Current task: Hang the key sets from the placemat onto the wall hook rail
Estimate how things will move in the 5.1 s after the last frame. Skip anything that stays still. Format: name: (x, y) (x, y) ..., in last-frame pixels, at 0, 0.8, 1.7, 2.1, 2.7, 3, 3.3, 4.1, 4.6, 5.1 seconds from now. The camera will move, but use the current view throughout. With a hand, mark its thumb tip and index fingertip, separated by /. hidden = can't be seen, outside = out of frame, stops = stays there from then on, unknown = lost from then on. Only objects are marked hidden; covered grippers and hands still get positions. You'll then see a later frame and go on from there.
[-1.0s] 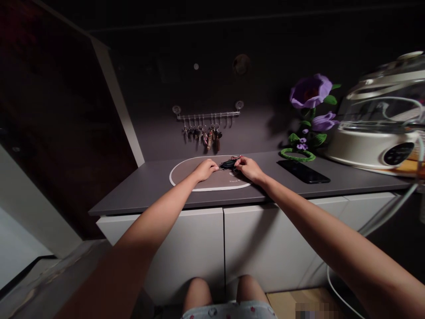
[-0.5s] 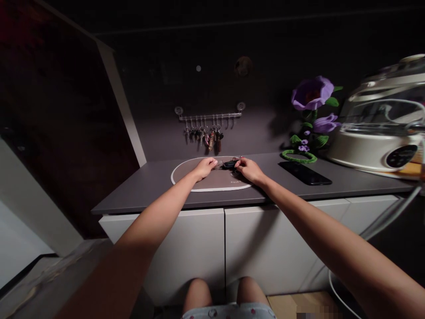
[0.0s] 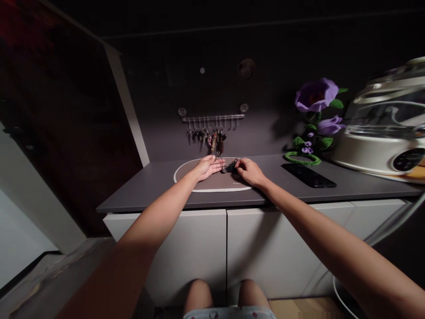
silver key set: (224, 167) (225, 165) (230, 164) (235, 158) (226, 139) (226, 131) (226, 131) (226, 135) stops
left hand: (216, 156)/(216, 159) (216, 153)/(216, 155) (214, 153)/(213, 157) (220, 156)/(219, 160) (221, 158)/(221, 160) (220, 158)/(221, 161) (220, 159)/(220, 161) (219, 160)/(220, 160) (224, 163)/(222, 161) (239, 170)/(234, 164)
right hand: (239, 169)/(236, 168) (225, 168)/(224, 165) (234, 156)/(233, 158) (237, 145)/(236, 148) (228, 130)/(228, 131) (229, 124)/(228, 125) (229, 124)/(228, 125) (227, 129)/(226, 130) (234, 145)/(233, 141) (241, 159)/(240, 156)

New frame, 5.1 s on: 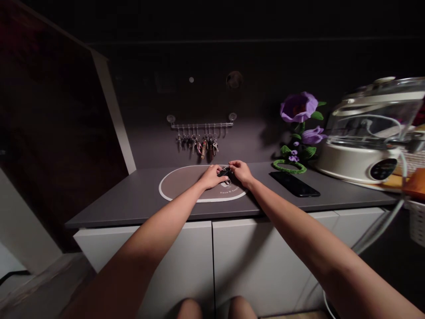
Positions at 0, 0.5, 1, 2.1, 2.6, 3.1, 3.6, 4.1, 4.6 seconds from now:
key bunch with black and green fob: (226, 173) (224, 172) (219, 168) (212, 164) (216, 164) (224, 164) (223, 164) (221, 148) (218, 142)
left hand: (227, 178)/(223, 171) (221, 172)/(222, 174) (213, 161)/(214, 167) (205, 156)/(211, 157) (207, 157)/(212, 158) (217, 165)/(218, 164) (211, 159)/(214, 160) stops
right hand: (230, 166)/(228, 164) (228, 167)/(228, 165) (226, 166)/(226, 165) (220, 164)/(222, 164) (226, 158)/(227, 157) (231, 154)/(232, 155) (229, 153)/(230, 154) (225, 135)/(227, 137) (223, 131)/(224, 132)

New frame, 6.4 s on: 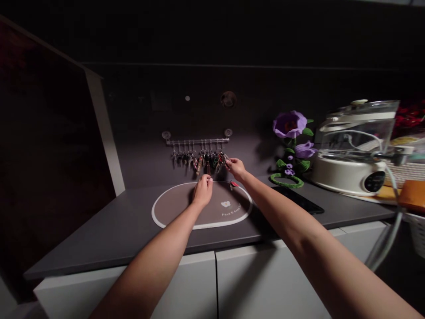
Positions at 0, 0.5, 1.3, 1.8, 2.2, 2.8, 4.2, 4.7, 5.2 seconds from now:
key with red tag: (234, 184) (232, 183) (228, 182) (220, 180) (219, 182) (223, 171) (230, 155) stops
left hand: (211, 179)/(211, 178) (213, 183)/(214, 182) (213, 184)/(214, 184) (212, 183)/(213, 182) (212, 182)/(214, 179) (213, 183)/(215, 181) (212, 184)/(212, 180) (213, 180)/(199, 154) (195, 219)/(178, 180)
right hand: (224, 159)/(226, 160) (231, 182)/(231, 182) (229, 182)/(229, 184) (223, 178)/(224, 180) (221, 176)/(222, 176) (226, 164)/(226, 164) (226, 151)/(226, 148) (217, 168)/(225, 147) (219, 210)/(229, 173)

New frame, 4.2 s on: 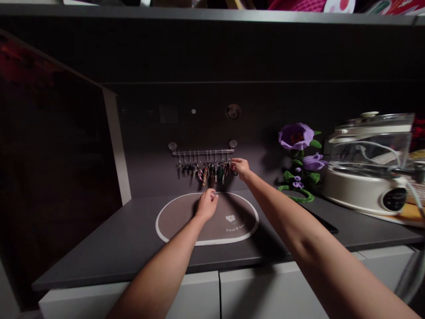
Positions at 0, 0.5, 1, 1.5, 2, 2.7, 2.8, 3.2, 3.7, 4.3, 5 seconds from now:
key bunch with black and green fob: (224, 171) (224, 171) (224, 171) (224, 171) (224, 171) (216, 171) (216, 171) (215, 166) (213, 154) (211, 195) (211, 203)
key set with brown strap: (212, 176) (212, 176) (212, 176) (212, 176) (212, 176) (210, 174) (210, 174) (210, 177) (206, 163) (215, 211) (214, 212)
key set with bronze pendant: (206, 178) (206, 178) (206, 178) (206, 178) (206, 178) (200, 175) (201, 175) (202, 174) (199, 156) (193, 203) (186, 212)
key set with pink loop: (201, 174) (201, 174) (201, 174) (201, 174) (201, 174) (197, 170) (197, 169) (196, 169) (196, 181) (194, 198) (191, 212)
black-headed key set: (187, 169) (187, 169) (187, 169) (187, 169) (187, 169) (190, 168) (190, 168) (190, 165) (193, 154) (189, 193) (176, 208)
dark key set: (193, 170) (193, 170) (193, 170) (193, 170) (193, 170) (194, 168) (194, 168) (193, 166) (196, 155) (192, 194) (183, 205)
left hand: (216, 196)/(216, 192) (217, 194)/(203, 166) (198, 235)/(181, 194) (186, 193)/(175, 179) (186, 164)/(185, 165) (186, 156)/(199, 162) (184, 156)/(199, 161) (185, 156)/(199, 162) (191, 150)/(200, 150) (189, 186)/(192, 187) (179, 202)/(183, 195)
right hand: (230, 162)/(230, 160) (221, 181)/(229, 160) (222, 227)/(233, 187) (226, 187)/(233, 168) (223, 164)/(225, 164) (220, 161)/(214, 167) (221, 160)/(211, 165) (221, 158)/(208, 163) (221, 145)/(212, 147) (209, 182)/(210, 188) (226, 165)/(229, 167)

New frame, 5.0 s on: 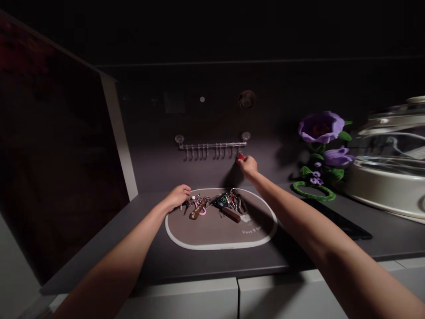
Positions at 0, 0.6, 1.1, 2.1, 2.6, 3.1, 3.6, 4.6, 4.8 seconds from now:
key with red tag: (241, 159) (244, 151) (245, 190) hidden hidden (247, 206) stops
left hand: (188, 199)/(192, 191) (186, 195)/(190, 185) (191, 191)/(191, 184) (180, 188)/(176, 213) (187, 182)/(184, 189) (177, 193)/(178, 195) (174, 203)/(173, 205) (178, 189)/(177, 191) (180, 188)/(178, 190)
right hand: (238, 160)/(241, 161) (247, 148)/(247, 148) (243, 184)/(245, 188) (240, 183)/(247, 207) (201, 176)/(203, 187) (186, 190)/(185, 191) (185, 200)/(183, 199) (180, 194)/(180, 192) (180, 191)/(181, 192)

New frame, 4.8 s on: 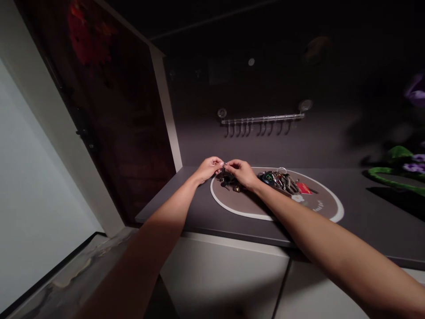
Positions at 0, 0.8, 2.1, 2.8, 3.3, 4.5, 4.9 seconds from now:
small key on ring: (223, 168) (231, 145) (228, 141) stops
black-headed key set: (226, 180) (226, 180) (226, 180) (226, 180) (226, 180) (227, 172) (227, 171)
left hand: (225, 163)/(223, 165) (222, 162)/(225, 167) (220, 163)/(222, 168) (220, 170)/(222, 172) (223, 178)/(225, 176) (226, 167)/(223, 167) (225, 165)/(222, 165)
right hand: (225, 166)/(225, 167) (230, 138)/(234, 141) (231, 137)/(231, 136) (232, 156)/(232, 153) (233, 177)/(229, 176) (229, 172)/(228, 171) (228, 170)/(229, 168)

